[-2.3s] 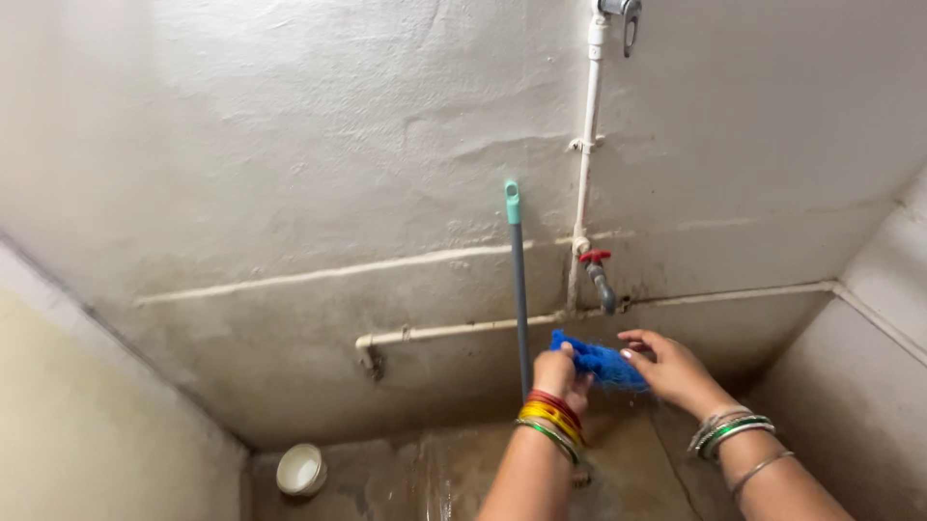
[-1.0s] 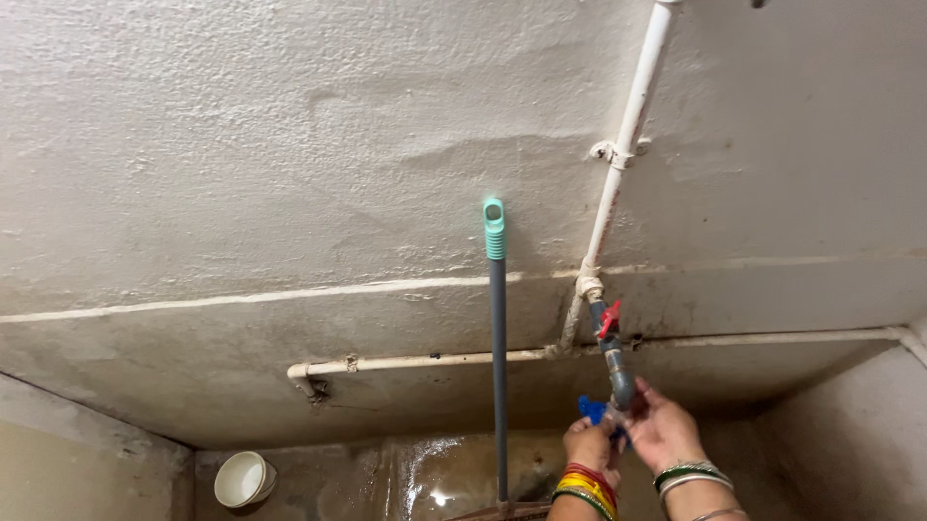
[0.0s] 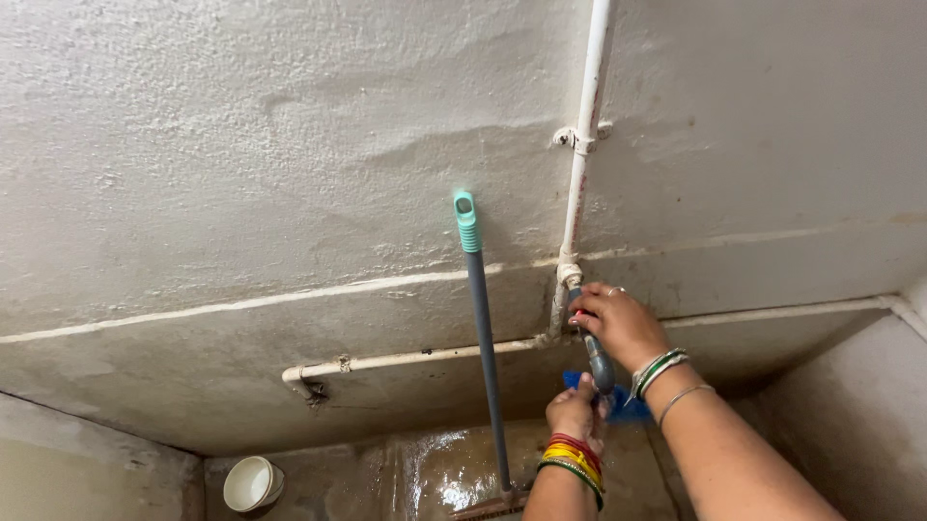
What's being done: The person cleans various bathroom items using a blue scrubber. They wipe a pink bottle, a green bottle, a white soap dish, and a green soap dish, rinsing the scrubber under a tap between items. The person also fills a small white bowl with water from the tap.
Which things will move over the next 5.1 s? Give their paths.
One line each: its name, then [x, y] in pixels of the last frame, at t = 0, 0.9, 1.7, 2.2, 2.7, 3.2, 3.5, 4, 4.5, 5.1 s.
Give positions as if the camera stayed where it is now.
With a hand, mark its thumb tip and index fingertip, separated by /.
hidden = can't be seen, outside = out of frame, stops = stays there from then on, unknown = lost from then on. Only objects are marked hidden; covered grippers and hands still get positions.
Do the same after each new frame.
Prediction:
blue mesh scrubber: [608, 398] [567, 401] outside hidden hidden hidden hidden hidden hidden hidden
left hand: [587, 374]/[583, 391] [580, 404]/[564, 404] outside unknown
right hand: [576, 317]/[576, 307] [571, 324]/[585, 297] outside unknown

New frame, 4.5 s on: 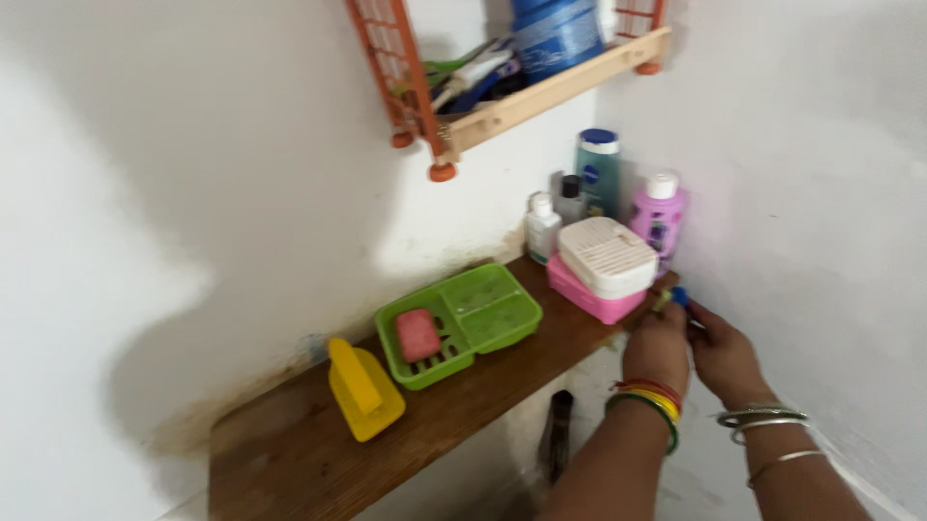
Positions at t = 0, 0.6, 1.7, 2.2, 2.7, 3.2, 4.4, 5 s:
blue mesh scrubber: [678, 300] [705, 334] hidden hidden hidden hidden hidden hidden
left hand: [676, 326]/[674, 318] outside unknown
right hand: [683, 328]/[684, 300] outside unknown

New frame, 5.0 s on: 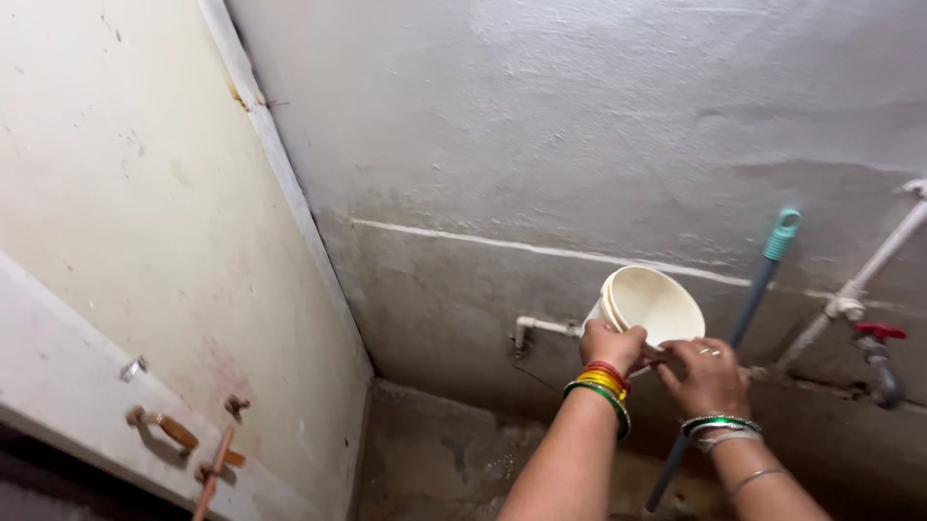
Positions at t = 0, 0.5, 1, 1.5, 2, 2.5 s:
small white plastic bowl: [647, 314] [664, 341] [807, 434] [812, 390] [795, 396] [777, 401]
red tap handle: [878, 331] [878, 331] [848, 297] outside [918, 315] [898, 309]
left hand: [640, 331]/[625, 330] [669, 354]/[636, 351] [800, 429]/[765, 421] [836, 391]/[804, 394] [801, 404]/[788, 408] [772, 408]/[757, 410]
right hand: [661, 364]/[670, 349] [717, 368]/[736, 346] [802, 359]/[813, 313] [804, 344]/[802, 309] [793, 354]/[780, 322] [782, 349]/[775, 317]

